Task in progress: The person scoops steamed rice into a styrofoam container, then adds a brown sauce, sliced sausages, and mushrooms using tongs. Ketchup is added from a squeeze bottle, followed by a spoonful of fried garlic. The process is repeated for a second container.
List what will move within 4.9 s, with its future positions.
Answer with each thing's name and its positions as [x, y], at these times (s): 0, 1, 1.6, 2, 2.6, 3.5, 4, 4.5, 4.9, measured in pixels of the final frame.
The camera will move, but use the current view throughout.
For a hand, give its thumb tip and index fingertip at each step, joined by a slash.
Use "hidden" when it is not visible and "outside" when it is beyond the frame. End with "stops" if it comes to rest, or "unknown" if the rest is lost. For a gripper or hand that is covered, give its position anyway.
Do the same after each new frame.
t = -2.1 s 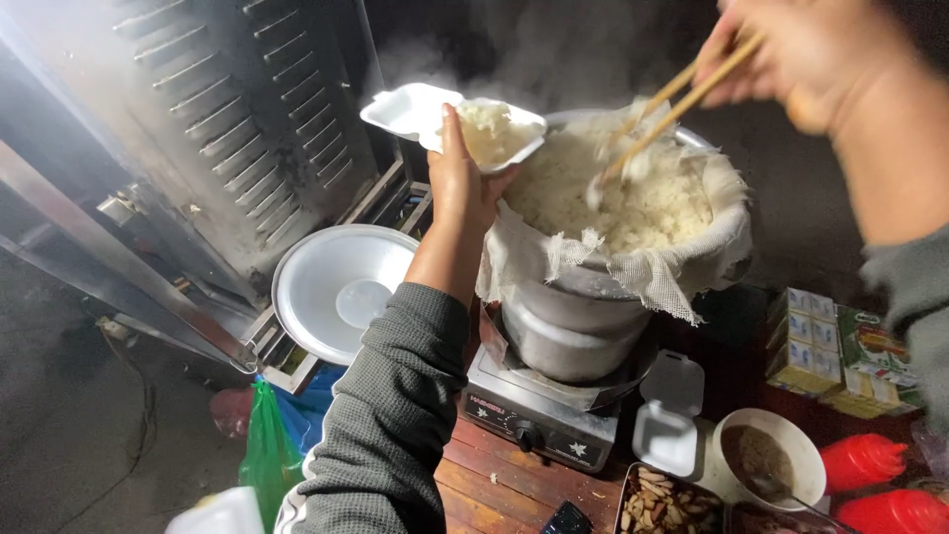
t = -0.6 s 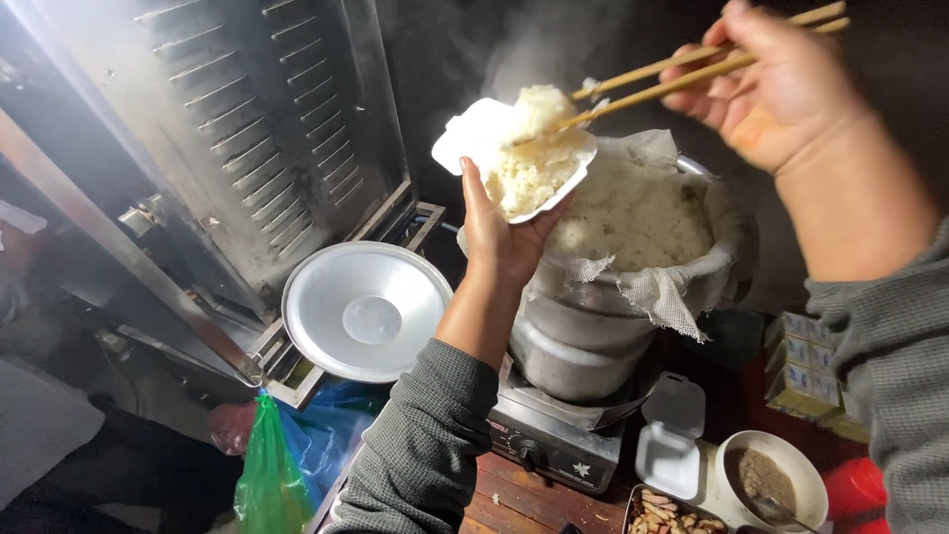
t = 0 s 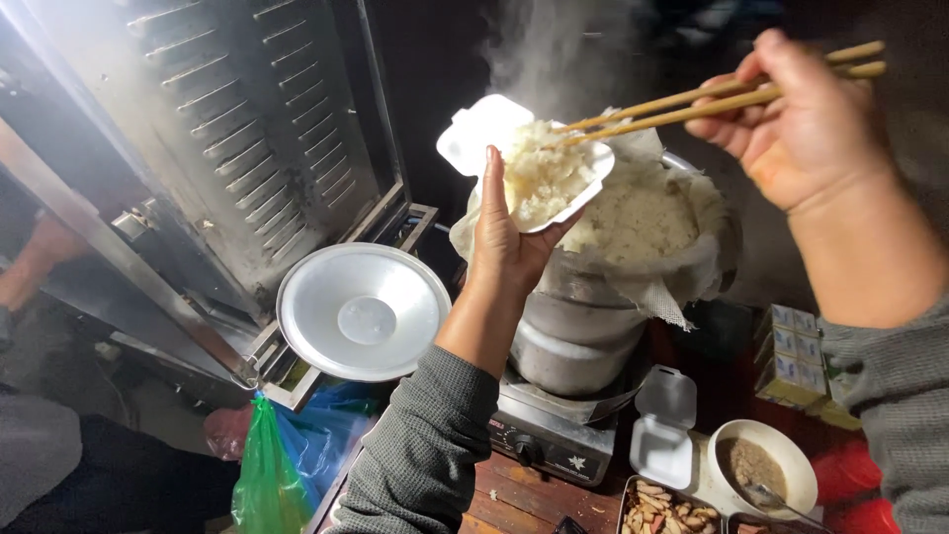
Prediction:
white styrofoam clamshell container: [525, 163] [500, 222] [624, 346] [750, 414] [889, 519] outside outside outside [737, 498]
pair of long wooden chopsticks: [719, 96] [742, 221] [742, 221] hidden hidden hidden hidden hidden hidden
metal spoon: [786, 509] hidden hidden hidden hidden [790, 513] [811, 518] [793, 510] [832, 496]
left hand: [493, 150]/[516, 144] [518, 270]/[512, 220] [586, 372]/[639, 347] [749, 446]/[758, 398] outside/[852, 519] outside [696, 531]/outside [711, 520]/outside [760, 461]/[712, 495]
right hand: [765, 37]/[746, 73] [765, 249]/[790, 256] [703, 363]/[698, 346] [803, 510]/[867, 453] outside [820, 521]/[815, 521] [842, 528]/[824, 513] [853, 526]/[826, 516] [912, 515]/[876, 504]

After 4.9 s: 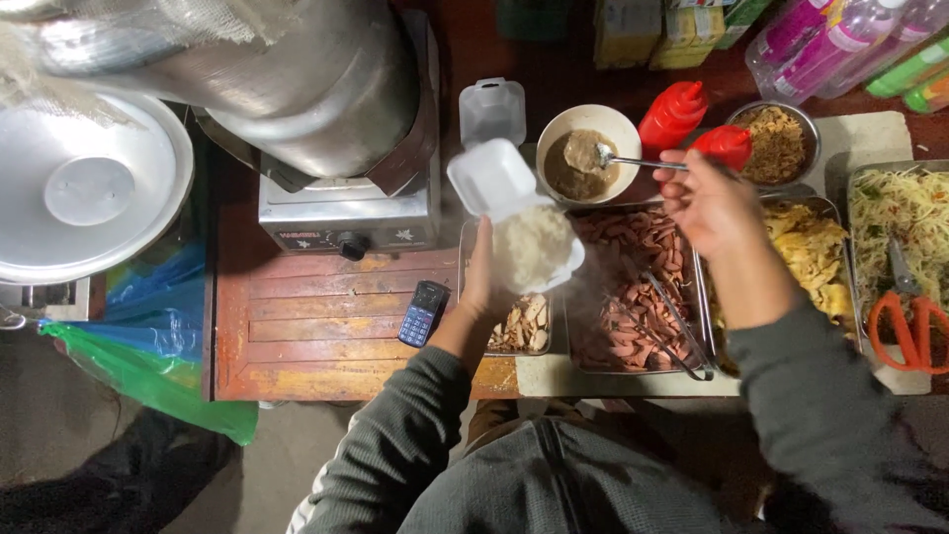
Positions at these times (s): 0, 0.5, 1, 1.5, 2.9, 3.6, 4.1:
white styrofoam clamshell container: [515, 215] [534, 197] [538, 200] [542, 204] [518, 302] [543, 284] [492, 300]
metal spoon: [635, 160] [647, 217] [644, 226] [646, 165] [630, 190] stops
metal tongs with black grips: [675, 323] [675, 323] [675, 323] [675, 323] [710, 320] [644, 372] [705, 362]
left hand: [507, 173]/[510, 215] [487, 199]/[542, 193] [491, 202]/[548, 197] [485, 202]/[535, 205] [474, 305]/[519, 289] [505, 296]/[540, 276] [452, 309]/[511, 304]
right hand: [698, 150]/[669, 152] [689, 202]/[664, 211] [689, 210]/[662, 219] [708, 170]/[681, 167] [733, 353]/[730, 331] [690, 416]/[688, 373] [727, 386]/[745, 371]

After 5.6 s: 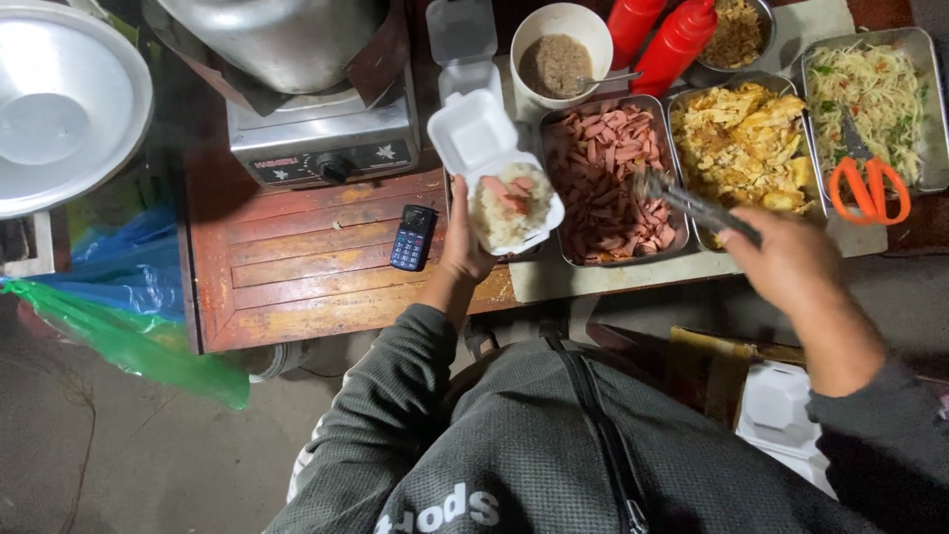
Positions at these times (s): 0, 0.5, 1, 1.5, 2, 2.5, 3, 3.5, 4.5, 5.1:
white styrofoam clamshell container: [495, 172] [489, 177] [489, 167] [463, 170] [421, 196] [339, 245] [344, 243] [358, 238] [392, 213] [390, 208]
metal tongs with black grips: [697, 208] [701, 212] [578, 229] [585, 225] [592, 203] [527, 212] [534, 227] [542, 229] [493, 234] [485, 245]
left hand: [457, 184]/[512, 179] [453, 187]/[507, 182] [463, 170]/[508, 170] [425, 178]/[473, 167] [370, 214]/[434, 191] [296, 269]/[345, 236] [300, 263]/[350, 232] [316, 256]/[368, 227] [349, 228]/[407, 209] [349, 226]/[406, 207]
right hand: [727, 235]/[736, 212] [738, 239]/[739, 223] [621, 259]/[617, 225] [627, 258]/[627, 225] [630, 236]/[634, 206] [552, 230]/[561, 207] [557, 244]/[565, 224] [569, 248]/[575, 234] [528, 259]/[523, 229] [519, 268]/[518, 240]

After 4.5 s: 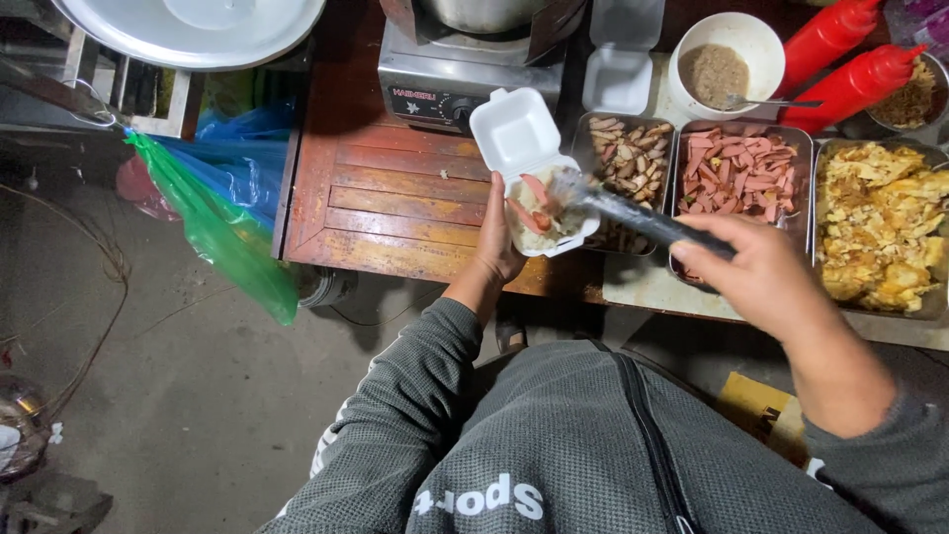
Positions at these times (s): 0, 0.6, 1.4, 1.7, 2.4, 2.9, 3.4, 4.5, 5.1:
white styrofoam clamshell container: [535, 172] [538, 166] [516, 154] [519, 157] [481, 167] [474, 171] [478, 172] [502, 150] [508, 150]
metal tongs with black grips: [645, 218] [636, 225] [653, 242] [651, 233] [664, 242] [678, 219] [689, 196] [634, 238] [607, 239]
left hand: [496, 173]/[544, 173] [499, 171]/[546, 170] [476, 163]/[525, 154] [481, 163]/[529, 155] [445, 174]/[488, 159] [437, 179]/[479, 164] [442, 179]/[484, 164] [462, 158]/[510, 143] [468, 156]/[519, 145]
right hand: [680, 251]/[676, 222] [674, 257]/[676, 230] [691, 278]/[695, 247] [686, 273]/[686, 243] [688, 267]/[698, 246] [704, 247]/[706, 234] [707, 221]/[718, 198] [687, 269]/[691, 236] [662, 275]/[663, 229]

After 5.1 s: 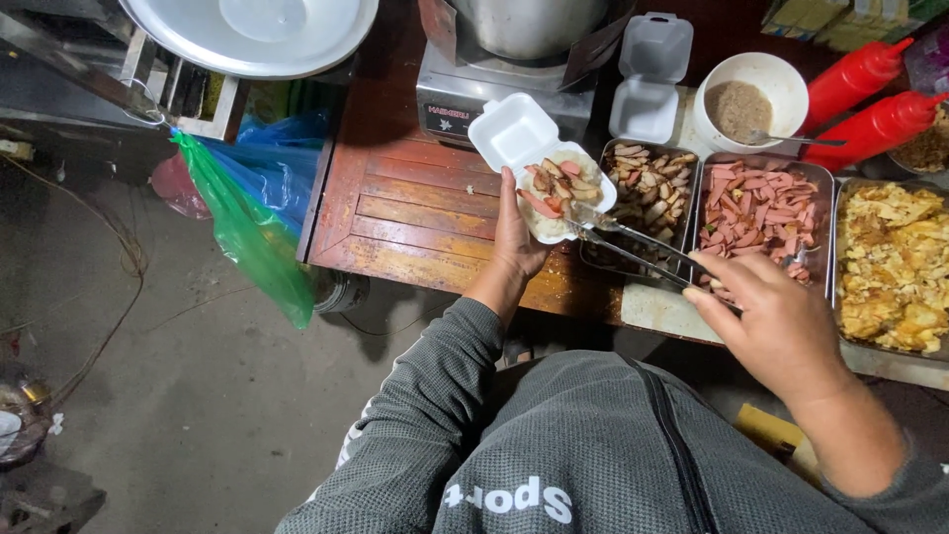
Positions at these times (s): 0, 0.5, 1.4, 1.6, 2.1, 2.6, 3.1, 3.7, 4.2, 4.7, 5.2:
white styrofoam clamshell container: [541, 168] [560, 175] [618, 187] [626, 187] [640, 178] [622, 179] [616, 175] [674, 148] [673, 143] [703, 140] [709, 165]
metal tongs with black grips: [649, 255] [818, 279] [804, 231] [833, 240] [773, 259] [728, 255] [753, 267] [752, 290] stops
red squeeze bottle: [872, 129] [872, 129] [872, 129] [872, 129] [872, 129] [872, 129] [872, 129] [858, 127] [922, 142] outside outside
left hand: [504, 171]/[551, 164] [539, 177]/[568, 173] [600, 178]/[618, 190] [607, 188]/[633, 195] [620, 182]/[645, 186] [599, 177]/[630, 185] [620, 185]/[618, 190] [641, 147]/[676, 153] [677, 171]/[672, 178] [663, 129]/[702, 145] [677, 126]/[702, 164]
right hand: [691, 297]/[694, 252] [847, 308]/[859, 300] [821, 269]/[829, 257] [865, 278]/[872, 265] [822, 306]/[826, 273] [771, 304]/[775, 264] [738, 297]/[777, 267] [865, 137]/[881, 100] [904, 168]/[948, 130] outside [873, 98]/outside

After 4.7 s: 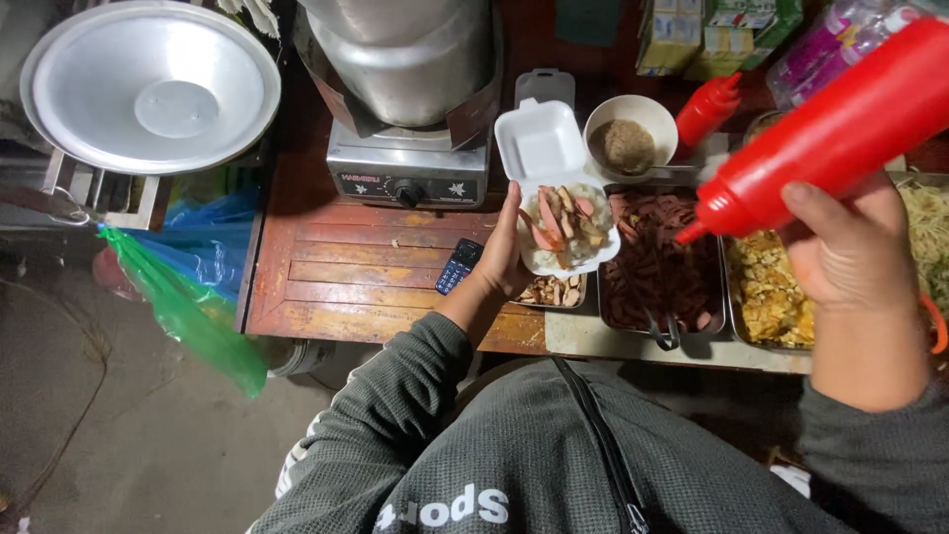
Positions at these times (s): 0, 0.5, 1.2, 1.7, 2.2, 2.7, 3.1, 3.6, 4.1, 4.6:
white styrofoam clamshell container: [556, 188] [552, 212] [537, 182] [567, 181] [576, 188] [592, 192] [627, 170] [628, 182] [626, 185] [673, 172]
metal tongs with black grips: [661, 309] [661, 309] [661, 309] [661, 309] [661, 309] [661, 309] [659, 282] [856, 173] [826, 166] [864, 168]
red squeeze bottle: [827, 131] [698, 116] [695, 125] [711, 131] [762, 182] [753, 145] [774, 134] stops
left hand: [513, 184]/[563, 190] [503, 187]/[559, 209] [478, 173]/[550, 179] [512, 164]/[576, 172] [528, 182]/[571, 193] [544, 177]/[591, 184] [584, 151]/[619, 170] [592, 174]/[627, 175] [590, 170]/[626, 182] [649, 159]/[669, 166]
right hand: [786, 192]/[810, 115] [636, 154]/[701, 94] [629, 159]/[696, 108] [647, 156]/[709, 119] [748, 164]/[754, 181] [785, 107]/[789, 116] [657, 319]/[670, 294] [887, 201]/[889, 193] [842, 175]/[845, 163] [891, 187]/[888, 174]

